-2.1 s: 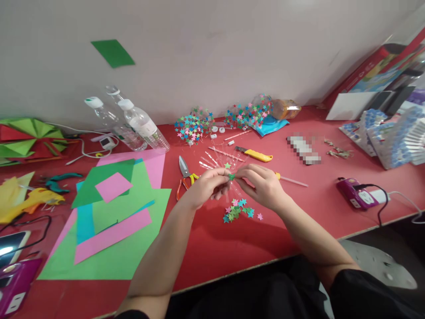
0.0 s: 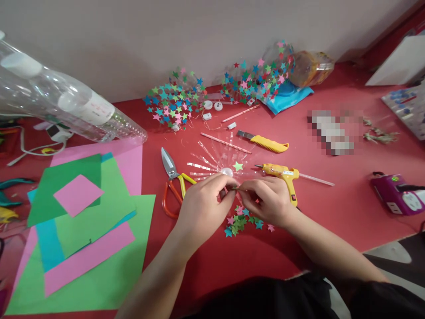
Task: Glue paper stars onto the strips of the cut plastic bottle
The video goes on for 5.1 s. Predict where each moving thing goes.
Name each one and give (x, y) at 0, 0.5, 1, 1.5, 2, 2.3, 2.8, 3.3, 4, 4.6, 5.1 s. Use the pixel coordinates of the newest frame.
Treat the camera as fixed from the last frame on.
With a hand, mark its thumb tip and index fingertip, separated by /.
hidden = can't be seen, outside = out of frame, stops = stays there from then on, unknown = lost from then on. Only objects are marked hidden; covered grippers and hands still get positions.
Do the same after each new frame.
left hand: (230, 190)/(237, 189) (232, 190)/(238, 188) (232, 185)/(235, 187) (228, 184)/(237, 184) (232, 187)/(235, 186) (230, 185)/(232, 188) (229, 182)/(230, 190) (230, 180)/(228, 191) (225, 185)/(232, 181) (232, 186)/(236, 190) (226, 189)/(232, 190)
right hand: (243, 190)/(240, 195) (243, 188)/(242, 192) (242, 186)/(241, 187) (244, 184)/(240, 185) (242, 185)/(240, 185) (242, 185)/(239, 186) (243, 185)/(239, 185) (243, 185)/(240, 185) (244, 183)/(241, 184) (239, 185)/(239, 184) (238, 187)/(239, 188)

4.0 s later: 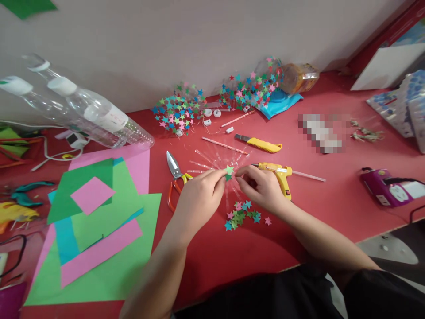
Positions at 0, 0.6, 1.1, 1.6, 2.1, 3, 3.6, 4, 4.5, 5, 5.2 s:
green paper star: (228, 177) (232, 180) (230, 182) (225, 180) (226, 183) (225, 177) (225, 178) (229, 176) (237, 172) stops
left hand: (223, 179)/(229, 177) (229, 180)/(233, 183) (224, 182)/(229, 184) (209, 171)/(212, 170) (213, 173)/(216, 170) (213, 173)/(215, 171) (213, 175)/(213, 172) (213, 179)/(212, 175) (212, 174)/(216, 168) (216, 176)/(217, 172) (215, 176)/(217, 172)
right hand: (240, 178)/(237, 179) (235, 179)/(236, 179) (235, 181)/(236, 182) (234, 186)/(227, 178) (228, 189)/(225, 183) (236, 185)/(232, 177) (246, 199)/(239, 193) (252, 178)/(246, 178) (260, 181)/(252, 174) (261, 177)/(250, 170) (263, 178)/(250, 170)

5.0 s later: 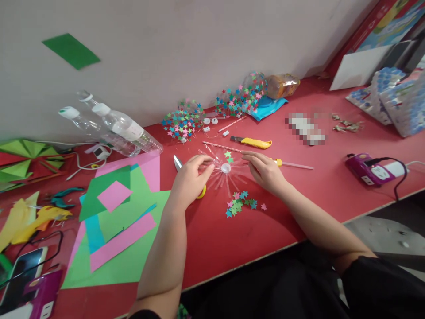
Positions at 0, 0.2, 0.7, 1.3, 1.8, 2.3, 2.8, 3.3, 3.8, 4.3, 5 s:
yellow hot glue gun: (275, 162) (275, 162) (275, 162) (275, 162) (275, 162) (269, 164) (285, 143) (264, 169) (264, 171) stops
blue paper star: hidden hidden hidden hidden (246, 187) (231, 171) (228, 168) (225, 165) stops
left hand: (212, 165)/(214, 163) (212, 166)/(214, 164) (206, 164)/(205, 163) (232, 176)/(227, 184) (247, 187)/(243, 198) (229, 175)/(227, 182) (226, 173)/(225, 180) (224, 169)/(223, 175) stops
right hand: (250, 164)/(240, 160) (252, 165)/(240, 159) (256, 188)/(250, 190) (251, 193)/(252, 196) (251, 193)/(247, 192) (268, 170)/(277, 174) (277, 158)/(275, 152) (255, 177)/(249, 176) (254, 179)/(247, 175) (253, 179)/(248, 177) (252, 181)/(256, 180)

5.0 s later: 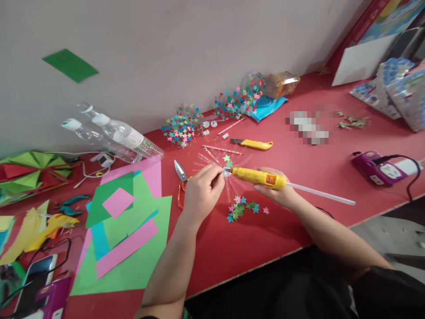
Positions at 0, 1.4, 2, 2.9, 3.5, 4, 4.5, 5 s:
yellow hot glue gun: (263, 178) (267, 159) stops
left hand: (222, 175)/(225, 180) (219, 178)/(218, 186) (216, 174)/(222, 176) (224, 178)/(231, 171) (223, 175)/(227, 172) (223, 179)/(228, 175) stops
right hand: (251, 186)/(256, 184) (231, 184)/(230, 183) (234, 172)/(236, 174) (232, 173)/(233, 174) (234, 176)/(232, 175) (233, 176)/(231, 175) (232, 176)/(230, 173) (228, 172)/(228, 171)

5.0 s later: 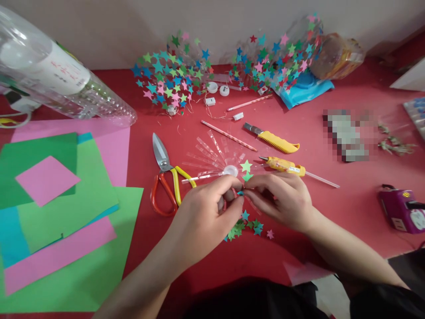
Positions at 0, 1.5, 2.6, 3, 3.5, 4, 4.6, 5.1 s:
clear plastic bottle top cut into strips: (230, 172) (239, 188) stops
green paper star: (248, 177) (253, 184) (248, 187) (250, 191) (249, 187) (248, 189) (249, 191) (249, 192)
left hand: (237, 197)/(243, 197) (242, 187)/(235, 189) (239, 183)/(232, 190) (240, 186)/(231, 191) (239, 184)/(233, 191) (239, 185)/(235, 190) (237, 185)/(234, 193) (237, 192)/(237, 194)
right hand: (246, 192)/(246, 191) (268, 187)/(261, 182) (270, 193)/(262, 189) (267, 198)/(258, 194) (267, 196)/(258, 192) (264, 194)/(255, 192) (266, 196)/(257, 194) (252, 205)/(244, 198)

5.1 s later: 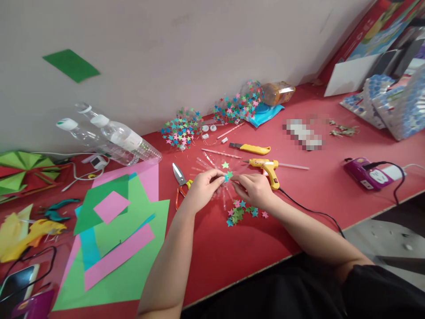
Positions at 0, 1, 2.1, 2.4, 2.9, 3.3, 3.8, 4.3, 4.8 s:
green paper star: (230, 175) (226, 172) (225, 172) (225, 173) (221, 174) (223, 174) (223, 174) (228, 166) (227, 165)
blue paper star: (226, 179) (224, 178) (220, 176) (220, 177) (216, 178) (217, 178) (218, 177) (227, 172) (227, 171)
left hand: (225, 178)/(226, 181) (223, 176)/(223, 186) (217, 174)/(217, 177) (205, 169)/(206, 172) (205, 168)/(211, 166) (202, 172)/(203, 172) (203, 167)/(208, 163) (207, 181)/(210, 181) (211, 189)/(211, 186)
right hand: (234, 183)/(231, 182) (235, 178)/(232, 175) (229, 190)/(223, 185) (237, 182)/(231, 179) (233, 195)/(232, 196) (243, 177)/(241, 179) (229, 203)/(232, 204) (240, 180)/(240, 182) (244, 173)/(241, 167)

